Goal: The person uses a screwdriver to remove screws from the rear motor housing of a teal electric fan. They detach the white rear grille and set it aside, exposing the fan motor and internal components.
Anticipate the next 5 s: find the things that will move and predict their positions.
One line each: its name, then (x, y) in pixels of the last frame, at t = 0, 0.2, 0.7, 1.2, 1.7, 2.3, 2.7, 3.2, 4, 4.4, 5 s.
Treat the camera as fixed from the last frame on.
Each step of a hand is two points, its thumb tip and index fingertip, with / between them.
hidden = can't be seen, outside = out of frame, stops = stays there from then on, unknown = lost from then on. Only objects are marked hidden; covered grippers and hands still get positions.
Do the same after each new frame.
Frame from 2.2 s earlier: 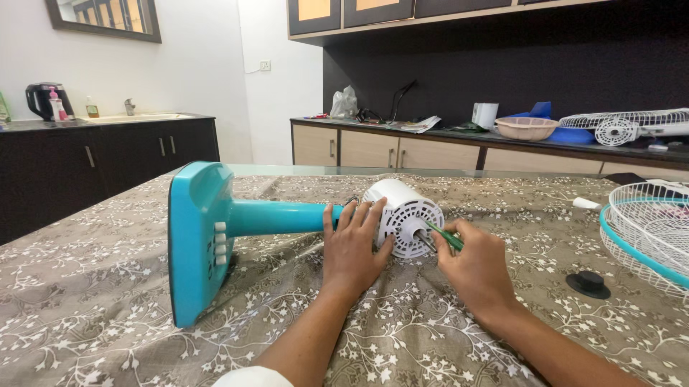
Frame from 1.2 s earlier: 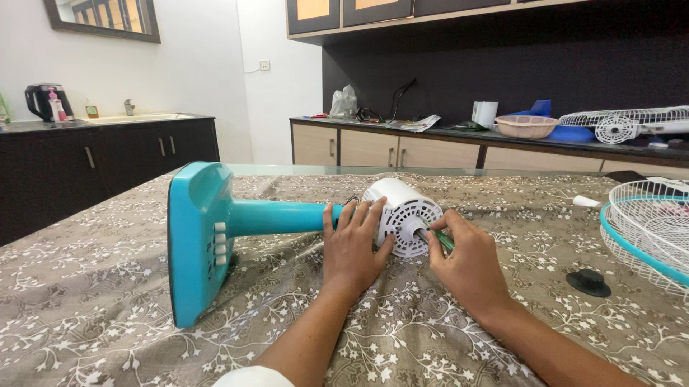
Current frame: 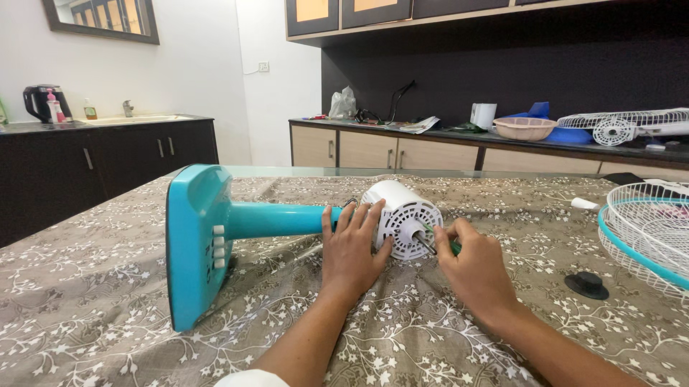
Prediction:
green-handled screwdriver: (446, 241) (445, 239) (445, 240) (444, 236) (435, 219) (432, 214) (430, 214) (428, 216) (432, 217) (431, 216) (514, 232)
right hand: (433, 233)/(437, 252) (434, 238)/(440, 246) (437, 233)/(440, 244) (443, 247)/(443, 240) (420, 227)/(426, 230) (413, 221)/(421, 220) (416, 217)/(421, 223) (415, 218)/(423, 227) (413, 225)/(424, 226) (414, 215)/(419, 224) (499, 245)/(511, 246)

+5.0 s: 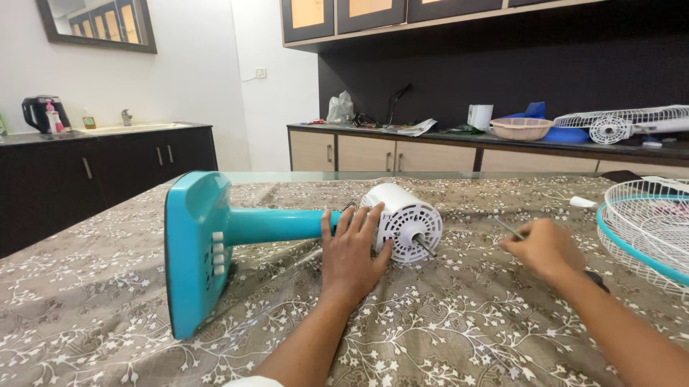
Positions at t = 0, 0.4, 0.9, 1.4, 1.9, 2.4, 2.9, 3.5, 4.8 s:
green-handled screwdriver: (515, 232) (484, 231) (436, 229) (424, 249) (421, 247) (423, 246) (420, 252) (421, 248) (423, 246)
right hand: (500, 246)/(512, 246) (533, 256)/(546, 259) (433, 234)/(429, 223) (417, 255)/(421, 242) (416, 250)/(412, 235) (419, 253)/(428, 237) (416, 253)/(407, 246) (415, 253)/(417, 249) (412, 249)/(417, 249)

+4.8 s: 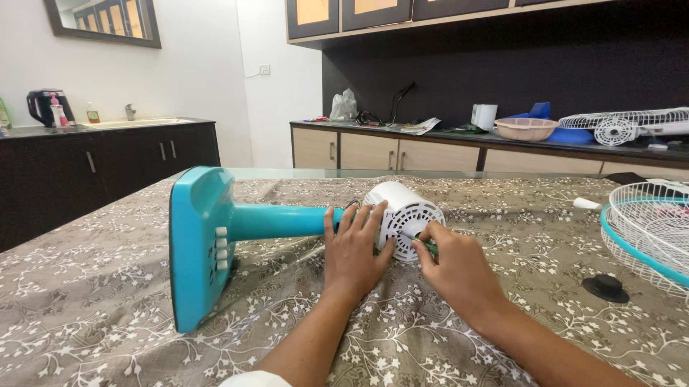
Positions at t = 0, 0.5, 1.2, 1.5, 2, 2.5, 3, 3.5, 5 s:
green-handled screwdriver: (425, 245) (429, 245) (427, 244) (432, 249) (423, 247) (425, 248) (428, 246) (426, 244) (439, 241)
left hand: (392, 240)/(382, 201) (393, 241)/(382, 201) (393, 241)/(381, 201) (393, 241)/(382, 201) (393, 241)/(381, 201) (393, 241)/(381, 201) (392, 241)/(382, 202) (393, 240)/(382, 201) (393, 245)/(402, 229)
right hand: (414, 248)/(419, 248) (415, 242)/(424, 232) (415, 248)/(419, 242) (414, 241)/(430, 248) (413, 253)/(420, 242) (414, 251)/(418, 244) (416, 247)/(421, 245) (414, 248)/(424, 237) (430, 239)/(433, 232)

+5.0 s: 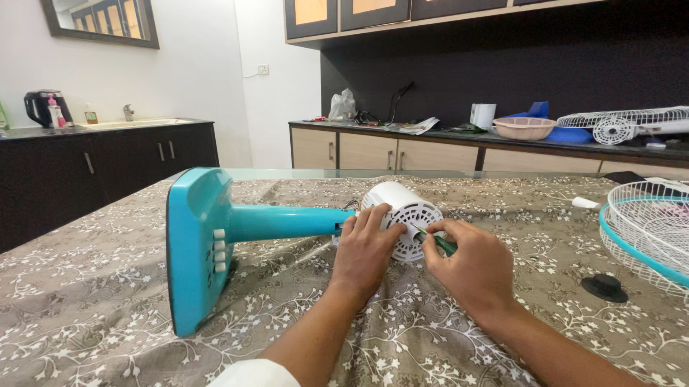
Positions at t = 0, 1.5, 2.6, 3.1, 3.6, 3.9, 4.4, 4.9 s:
green-handled screwdriver: (438, 241) (440, 240) (425, 221) (430, 224) stops
left hand: (392, 245)/(401, 228) (393, 244)/(397, 228) (396, 243)/(397, 226) (408, 240)/(395, 226) (403, 238)/(396, 230) (404, 238)/(394, 228) (394, 237)/(396, 223) (408, 229)/(397, 218)
right hand: (429, 238)/(432, 231) (430, 231)/(430, 225) (430, 235)/(423, 214) (432, 236)/(429, 221) (433, 235)/(431, 220) (432, 234)/(430, 218) (433, 234)/(430, 219) (435, 236)/(432, 226)

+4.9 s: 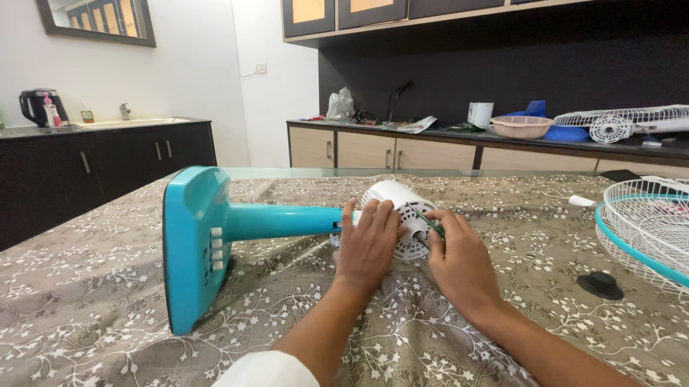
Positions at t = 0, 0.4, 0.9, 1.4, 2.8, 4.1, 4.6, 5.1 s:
green-handled screwdriver: (431, 224) (417, 259) (426, 257) (501, 220) (427, 255) (440, 272) (439, 270) (430, 258)
left hand: (405, 227)/(394, 215) (386, 218)/(376, 230) (393, 225)/(396, 238) (367, 218)/(363, 234) (337, 223)/(334, 237) (328, 216)/(346, 224) stops
right hand: (432, 234)/(429, 223) (399, 254)/(398, 232) (403, 249)/(401, 235) (494, 222)/(499, 218) (436, 268)/(430, 266) (434, 255)/(428, 272) (434, 253)/(427, 270) (424, 267)/(425, 270)

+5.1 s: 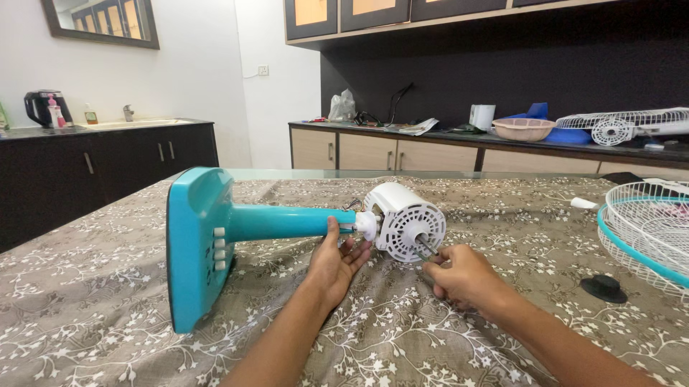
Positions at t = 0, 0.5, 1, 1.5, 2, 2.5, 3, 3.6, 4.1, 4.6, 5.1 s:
green-handled screwdriver: (432, 263) (437, 273) (433, 266) (438, 274) (434, 265) (442, 275) (441, 281) (445, 273) (452, 250) (475, 228) (464, 227)
left hand: (329, 220)/(345, 230) (330, 221)/(344, 229) (330, 220)/(346, 230) (330, 221)/(345, 230) (330, 220)/(345, 229) (331, 220)/(346, 229) (330, 221)/(347, 230) (343, 222)/(351, 228) (384, 235)/(378, 242) (398, 244)/(388, 235) (401, 249)/(376, 229)
right hand: (427, 272)/(427, 275) (428, 266)/(427, 279) (431, 276)/(428, 277) (423, 269)/(429, 278) (436, 276)/(433, 271) (426, 273)/(427, 276) (429, 278)/(432, 287) (443, 265)/(431, 279) (462, 249)/(472, 270) (449, 241)/(462, 235) (448, 232)/(456, 244)

